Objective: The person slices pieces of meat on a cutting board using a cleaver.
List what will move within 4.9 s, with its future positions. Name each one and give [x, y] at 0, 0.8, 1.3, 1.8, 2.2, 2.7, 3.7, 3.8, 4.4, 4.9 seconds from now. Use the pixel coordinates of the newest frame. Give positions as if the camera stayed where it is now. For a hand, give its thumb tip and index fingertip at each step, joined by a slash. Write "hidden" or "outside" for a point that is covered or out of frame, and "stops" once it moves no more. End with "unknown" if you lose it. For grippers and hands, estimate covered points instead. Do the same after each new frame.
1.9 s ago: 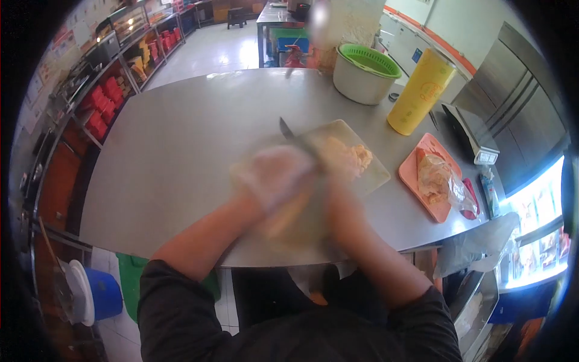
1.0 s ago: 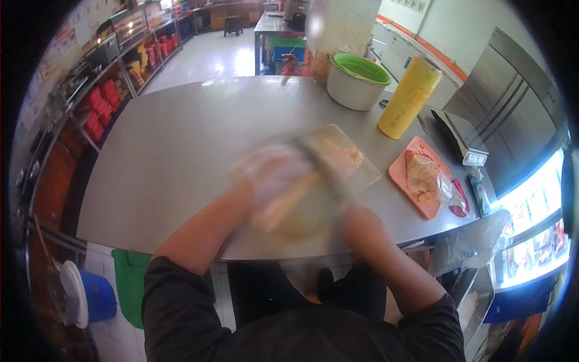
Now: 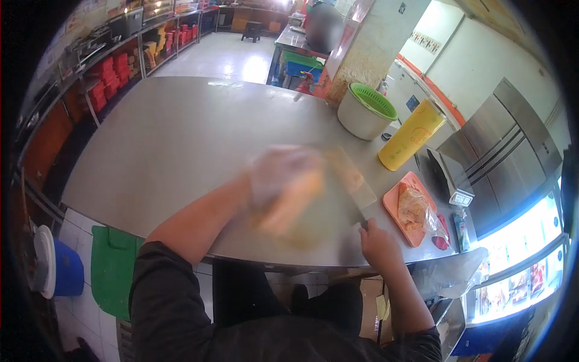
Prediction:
steel cleaver: [351, 201] [385, 201] [398, 203] stops
large piece of raw chicken: [294, 197] [291, 165] [336, 203] [322, 205] [324, 205] [269, 173] [295, 196] [283, 193] [293, 187] [300, 191]
left hand: [309, 169]/[313, 165] [314, 139]/[315, 136] [328, 194]/[324, 183] [293, 201]/[291, 196] [314, 196]/[306, 189] [277, 170]/[279, 155] [295, 184]/[298, 181] [276, 182]/[280, 176] [296, 172]/[295, 165] [310, 196]/[302, 191]
right hand: [362, 231]/[370, 230] [385, 234]/[378, 237] [395, 233]/[385, 237] stops

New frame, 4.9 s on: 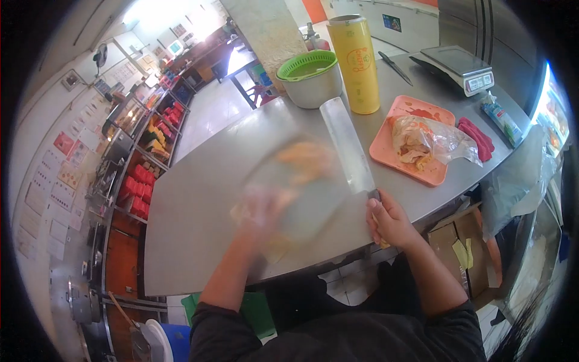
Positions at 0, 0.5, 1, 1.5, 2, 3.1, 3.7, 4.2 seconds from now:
steel cleaver: [351, 157] [351, 158] [362, 139] [353, 147] [356, 142] [341, 163] [302, 211] [302, 206]
large piece of raw chicken: [273, 205] [278, 213] [273, 215] [264, 209] [270, 196] [277, 214] [273, 213] [274, 223]
left hand: [284, 204]/[278, 202] [275, 207]/[261, 203] [276, 218]/[269, 215] [261, 189]/[260, 182] [248, 169]/[270, 187] [261, 197]/[258, 192] [252, 205]/[253, 197] [273, 216]/[267, 209]
right hand: [370, 200]/[367, 206] [370, 200]/[367, 202] [391, 183]/[378, 187] [385, 189]/[375, 207] [390, 184]/[376, 194] [363, 196]/[360, 203] [327, 233]/[342, 230] [325, 234]/[339, 230]

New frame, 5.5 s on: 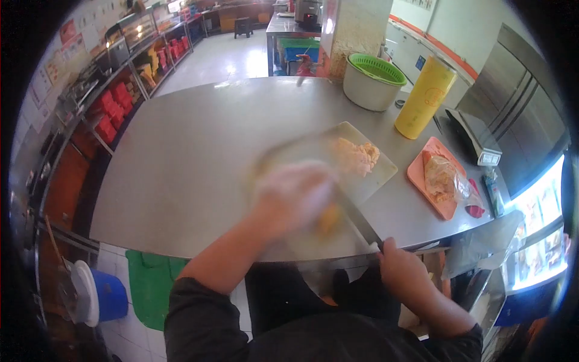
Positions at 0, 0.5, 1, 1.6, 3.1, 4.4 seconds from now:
steel cleaver: [357, 220] [333, 179] [334, 183] [351, 206] [358, 102] [358, 111]
large piece of raw chicken: [324, 208] [326, 208] [322, 208] [320, 206] [301, 187] [331, 174]
left hand: [321, 194]/[318, 184] [319, 193]/[320, 185] [314, 191]/[312, 184] [315, 194]/[309, 192] [283, 141]/[290, 146] [319, 175]/[319, 158]
right hand: [381, 254]/[389, 252] [352, 215]/[361, 212] [356, 217]/[364, 211] [379, 235]/[389, 227] [371, 141]/[372, 139] [369, 144]/[371, 142]

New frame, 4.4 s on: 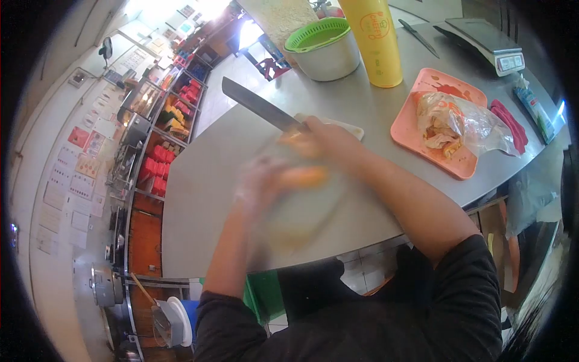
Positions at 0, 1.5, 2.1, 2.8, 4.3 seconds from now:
steel cleaver: [271, 113] [263, 120] [264, 119] [263, 123] [265, 129]
large piece of raw chicken: [297, 177] [278, 183] [277, 194] [275, 195] [292, 193]
left hand: [283, 184]/[277, 168] [268, 183]/[265, 175] [260, 183]/[251, 183] [273, 193]/[273, 191] [281, 192]/[278, 188]

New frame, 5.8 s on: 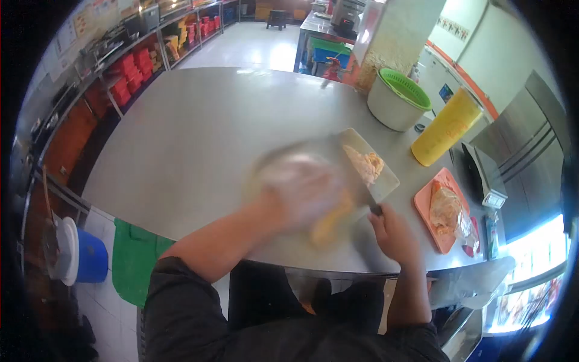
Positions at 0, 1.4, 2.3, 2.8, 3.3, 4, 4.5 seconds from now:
steel cleaver: [358, 183] [351, 206] [343, 176] [353, 214] [370, 243] [405, 195] [421, 198]
large piece of raw chicken: [329, 215] [325, 222] [327, 219] [326, 223] [327, 221] [328, 210] [366, 177]
left hand: [328, 192]/[324, 185] [329, 197]/[325, 193] [334, 194]/[331, 185] [326, 197]/[325, 185] [327, 194]/[321, 189] [326, 183]/[329, 175] [356, 163]/[357, 153]
right hand: [373, 215]/[379, 211] [360, 240]/[370, 240] [353, 211]/[356, 208] [367, 249]/[377, 248] [389, 282]/[399, 279] [404, 235]/[398, 238] [415, 236]/[407, 239]

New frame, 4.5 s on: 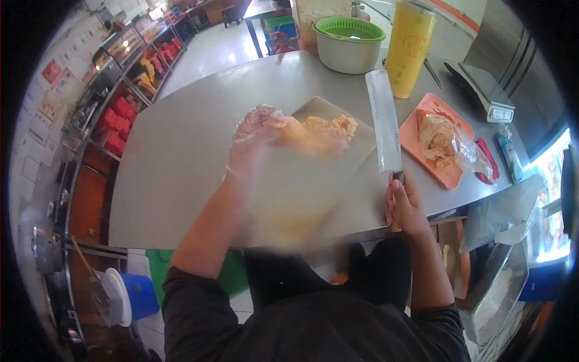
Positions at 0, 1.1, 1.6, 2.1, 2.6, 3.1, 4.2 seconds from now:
steel cleaver: [387, 134] [379, 135] [384, 133] [383, 130] [327, 169] [286, 156] [290, 150]
large piece of raw chicken: [297, 136] [287, 168] [264, 169] [295, 173] [300, 174] [290, 184] [288, 184]
left hand: [279, 127]/[277, 117] [266, 190]/[254, 188] [261, 148]/[264, 152] [273, 182]/[266, 182] [295, 184]/[293, 179] [290, 185]/[293, 179] [289, 187]/[292, 178]
right hand: [394, 179]/[388, 185] [395, 192]/[394, 196] [398, 191]/[394, 194] [396, 185]/[389, 188] [348, 204]/[357, 199] [327, 191]/[330, 188] [316, 181]/[316, 176]

